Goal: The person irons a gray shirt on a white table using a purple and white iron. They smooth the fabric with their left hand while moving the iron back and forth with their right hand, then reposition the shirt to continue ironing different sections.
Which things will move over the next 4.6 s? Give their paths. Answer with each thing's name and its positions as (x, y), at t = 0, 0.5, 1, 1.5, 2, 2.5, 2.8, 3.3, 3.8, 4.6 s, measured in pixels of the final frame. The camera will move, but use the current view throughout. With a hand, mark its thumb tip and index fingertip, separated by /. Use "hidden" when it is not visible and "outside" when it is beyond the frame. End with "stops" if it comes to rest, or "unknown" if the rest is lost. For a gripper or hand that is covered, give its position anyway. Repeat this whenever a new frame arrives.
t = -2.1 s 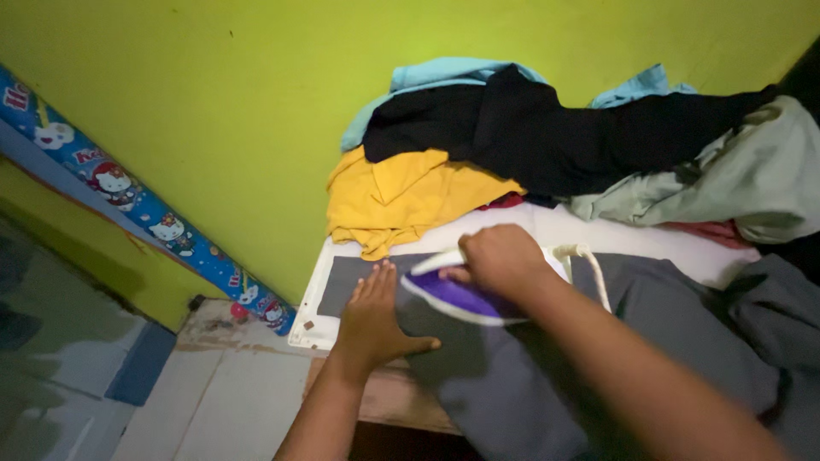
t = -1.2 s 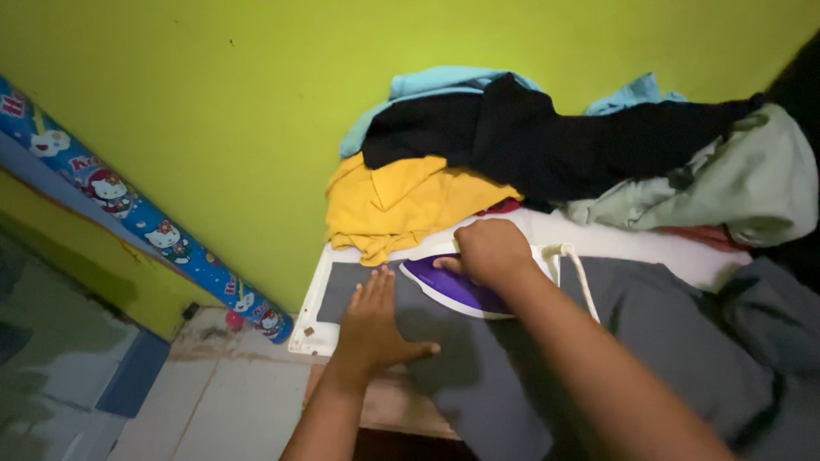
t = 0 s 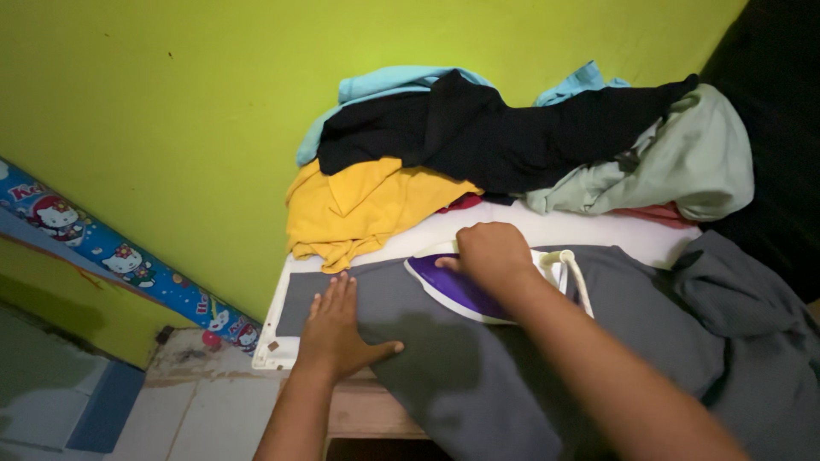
purple and white iron: (482, 284) (537, 286) (594, 285) (614, 278) (457, 321) (445, 342) (440, 323) (439, 324) (442, 319) (434, 292)
left hand: (399, 351)/(345, 277) (399, 354)/(346, 279) (398, 354)/(347, 278) (396, 332)/(351, 275) (336, 293)/(348, 269) (339, 295)/(346, 271) (342, 296)/(345, 272) (345, 298)/(346, 272) (348, 297)/(347, 271) (383, 353)/(341, 276)
right hand: (439, 268)/(476, 253) (492, 264)/(534, 254) (552, 248)/(595, 253) (572, 246)/(613, 238) (410, 306)/(451, 282) (403, 346)/(423, 308) (397, 317)/(435, 291) (397, 321)/(432, 292) (399, 312)/(434, 289) (390, 278)/(427, 262)

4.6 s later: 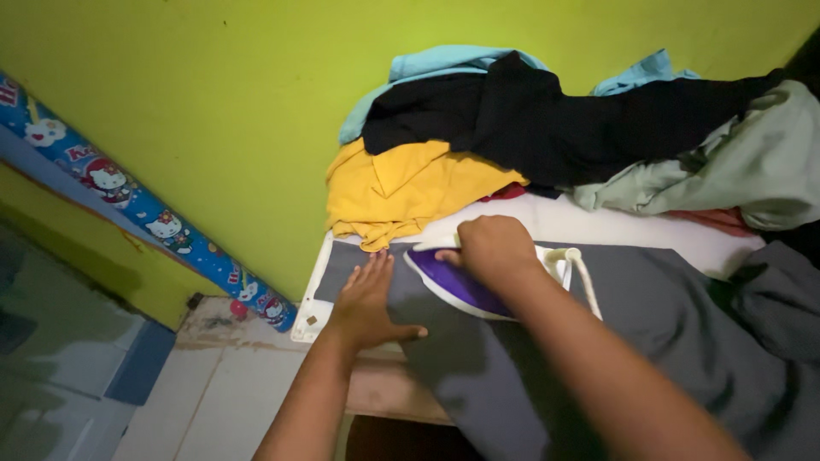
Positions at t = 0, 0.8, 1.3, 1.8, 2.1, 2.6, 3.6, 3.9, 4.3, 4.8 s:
purple and white iron: (482, 280) (481, 275) (485, 281) (496, 309) (496, 306) (497, 277) (680, 298) (677, 299) (532, 311) (489, 330)
left hand: (422, 336)/(384, 254) (422, 338)/(383, 257) (422, 338)/(382, 256) (421, 337)/(382, 257) (422, 331)/(385, 257) (424, 318)/(390, 252) (425, 315)/(390, 250) (403, 288)/(391, 255) (392, 289)/(390, 253) (389, 297)/(387, 256)
right hand: (438, 261)/(476, 248) (437, 262)/(474, 247) (444, 271)/(481, 251) (454, 299)/(489, 277) (454, 291)/(495, 276) (457, 252)/(491, 244) (634, 251)/(683, 257) (634, 255)/(683, 259) (485, 288)/(533, 278) (445, 311)/(481, 295)

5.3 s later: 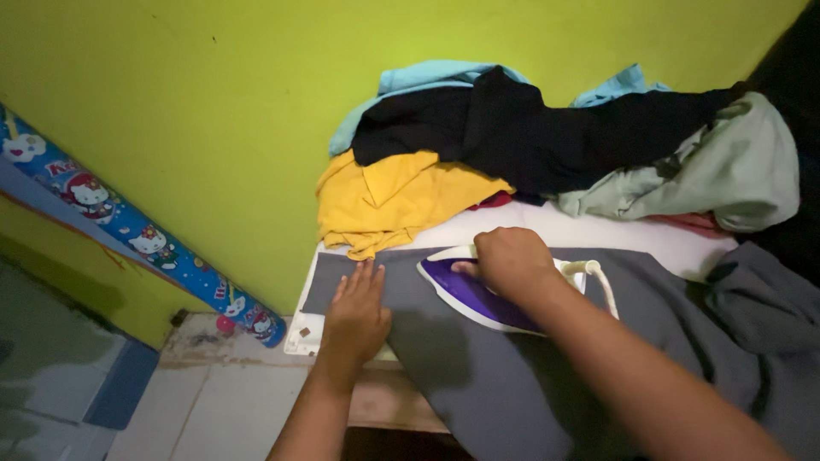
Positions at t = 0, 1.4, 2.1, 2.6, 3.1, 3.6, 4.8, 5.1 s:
purple and white iron: (497, 292) (650, 313) (481, 301) (539, 292) (653, 307) (504, 297) (649, 309) (588, 316)
right hand: (454, 273)/(492, 261) (605, 279)/(653, 280) (436, 293)/(471, 273) (496, 274)/(540, 267) (612, 274)/(660, 278) (460, 286)/(500, 270) (610, 277)/(653, 278) (548, 297)/(593, 286)

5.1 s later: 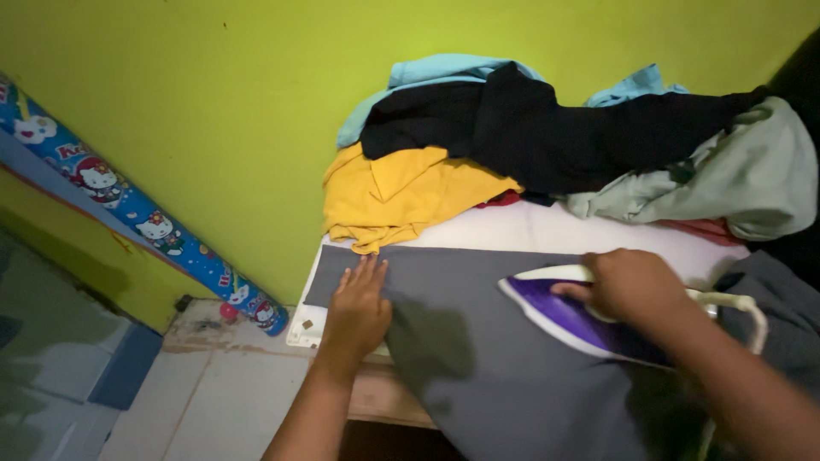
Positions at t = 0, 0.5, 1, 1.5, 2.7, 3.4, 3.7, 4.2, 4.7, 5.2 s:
purple and white iron: (594, 316) (477, 311) (509, 354) (470, 309) (493, 302) (597, 301) (677, 313) (550, 303) (477, 298) (641, 311)
right hand: (555, 296)/(601, 287) (433, 308)/(450, 278) (475, 356)/(498, 321) (431, 301)/(467, 283) (453, 289)/(493, 274) (555, 273)/(602, 273) (639, 277)/(685, 283) (509, 287)/(554, 274) (435, 280)/(472, 267) (599, 275)/(649, 279)

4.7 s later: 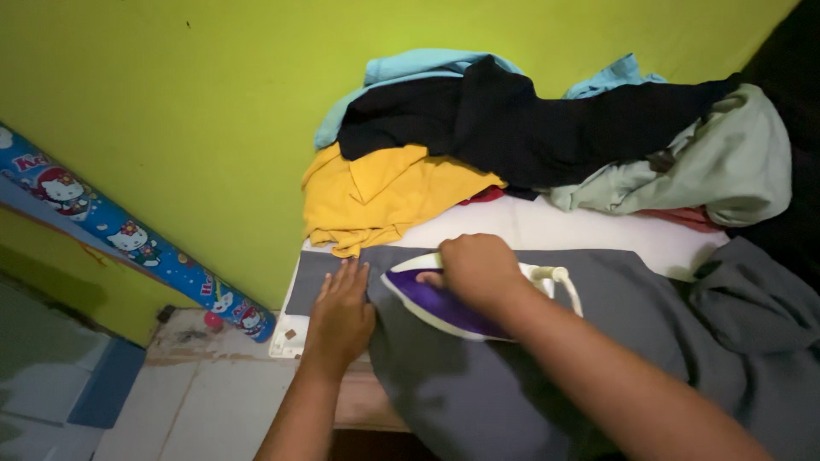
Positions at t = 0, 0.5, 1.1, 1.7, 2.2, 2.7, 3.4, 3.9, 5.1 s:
purple and white iron: (461, 300) (624, 306) (590, 311) (472, 296) (479, 290) (625, 305) outside outside outside
gray shirt: (589, 356) (589, 356) (589, 356) (589, 356) (589, 356) (589, 356) (655, 395) (582, 351) (570, 358)
left hand: (364, 304)/(362, 265) (365, 302)/(364, 264) (364, 303)/(364, 264) (365, 305)/(362, 266) (365, 304)/(363, 265) (366, 305)/(365, 264) (564, 311)/(565, 290) (286, 255)/(277, 247) (510, 298)/(499, 302)
right hand: (418, 283)/(456, 268) (583, 272)/(633, 275) (546, 286)/(591, 276) (431, 283)/(466, 262) (434, 273)/(474, 258) (589, 273)/(634, 273) outside outside outside

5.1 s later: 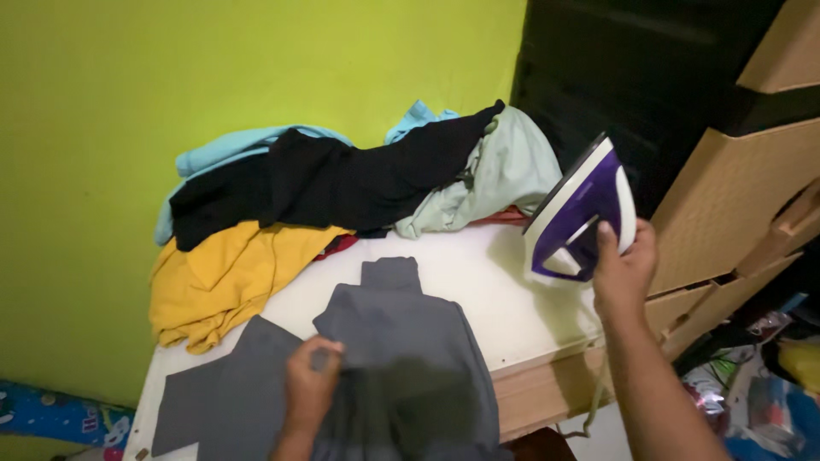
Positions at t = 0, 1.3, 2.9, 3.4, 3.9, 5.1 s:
purple and white iron: (582, 218) (560, 234) hidden (533, 232) stops
gray shirt: (372, 384) (361, 392) (292, 357) (309, 285) (307, 291) (321, 335)
left hand: (339, 346)/(334, 352) (347, 349)/(340, 354) outside (294, 311)/(285, 290) (214, 336)/(170, 306) outside
right hand: (604, 224)/(618, 219) (576, 238)/(590, 236) unknown

